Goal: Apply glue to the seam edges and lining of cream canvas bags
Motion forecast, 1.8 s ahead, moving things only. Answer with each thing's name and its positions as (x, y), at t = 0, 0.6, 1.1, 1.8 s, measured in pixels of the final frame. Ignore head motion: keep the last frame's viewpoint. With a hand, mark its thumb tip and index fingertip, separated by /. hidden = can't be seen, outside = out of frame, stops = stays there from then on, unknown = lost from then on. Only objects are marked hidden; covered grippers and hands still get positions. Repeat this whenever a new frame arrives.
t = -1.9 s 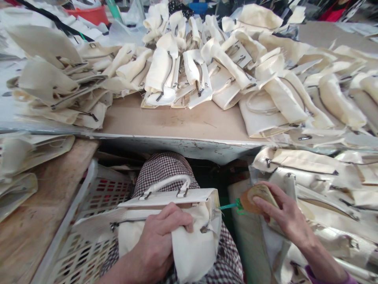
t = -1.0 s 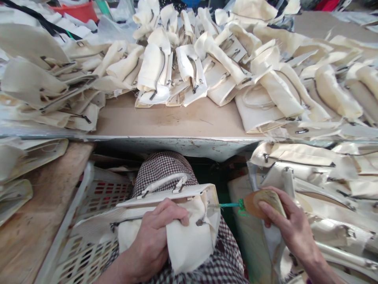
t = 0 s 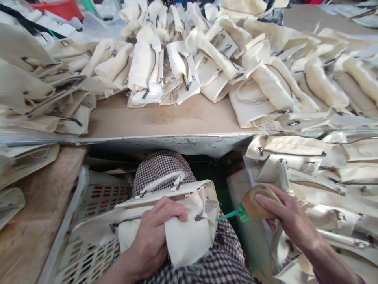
amber glue bottle with green nozzle: (259, 203) (260, 211) (260, 210) (260, 204)
right hand: (257, 194)/(254, 196) (259, 201)/(255, 204) (260, 202)/(255, 201) (258, 198)/(259, 193)

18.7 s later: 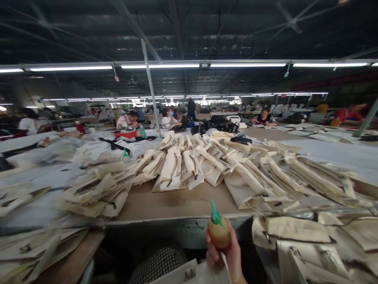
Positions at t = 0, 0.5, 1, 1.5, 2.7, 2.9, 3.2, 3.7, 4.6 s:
amber glue bottle with green nozzle: (219, 230) (174, 233) (211, 231) (237, 259) (217, 256) (215, 253) (216, 254) (219, 262) (224, 276)
right hand: (225, 220)/(208, 240) (186, 222)/(179, 218) (218, 222)/(210, 230) (234, 251)/(233, 242) (211, 249)/(219, 244) (209, 248)/(217, 243) (211, 249)/(217, 243) (214, 254)/(218, 253) (219, 269)/(223, 265)

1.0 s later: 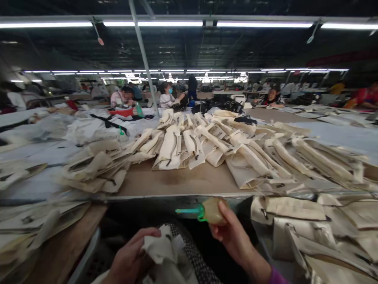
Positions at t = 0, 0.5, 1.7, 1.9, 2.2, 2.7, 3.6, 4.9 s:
amber glue bottle with green nozzle: (213, 211) (237, 235) (216, 230) (214, 228) (215, 229) (218, 235) (223, 248) (222, 241)
cream canvas bag with zipper and white label: (165, 259) outside outside outside outside outside stops
left hand: (155, 243)/(159, 243) (159, 233)/(164, 234) (171, 233)/(172, 237) (170, 233)/(173, 236) (172, 235)/(174, 235) (172, 238)/(174, 237) (173, 237)/(174, 240) (174, 237)/(174, 242)
right hand: (220, 203)/(211, 210) (235, 229)/(233, 219) (211, 225)/(217, 220) (208, 224)/(216, 218) (210, 225)/(216, 218) (213, 229)/(216, 227) (217, 243)/(221, 238) (218, 237)/(222, 232)

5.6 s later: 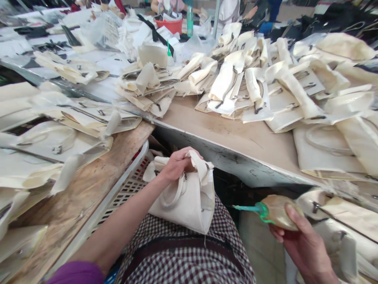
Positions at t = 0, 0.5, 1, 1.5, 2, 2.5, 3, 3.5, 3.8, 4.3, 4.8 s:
amber glue bottle with green nozzle: (280, 212) (296, 225) (316, 242) (302, 250) (300, 255) (305, 265) (300, 264) (299, 254) (308, 258) (313, 267) (322, 229)
cream canvas bag with zipper and white label: (182, 192) (198, 176) (206, 193) (205, 197) (204, 198) (204, 199) (204, 198) (204, 198) (204, 197) (196, 205) (181, 160)
left hand: (198, 160)/(201, 161) (188, 183)/(192, 183) (212, 196)/(213, 197) (213, 201)/(215, 205) (216, 207)/(218, 210) (215, 207)/(220, 211) (217, 208)/(221, 213) (218, 209)/(220, 213) (214, 205)/(219, 211) (181, 215)/(195, 208) (163, 145)/(165, 145)
right hand: (285, 206)/(271, 203) (305, 220)/(291, 214) (322, 239)/(314, 222) (302, 248)/(308, 234) (299, 253)/(305, 239) (302, 265)/(311, 249) (297, 262)/(303, 246) (298, 251)/(307, 239) (306, 252)/(314, 245) (323, 264)/(311, 244) (341, 222)/(315, 207)

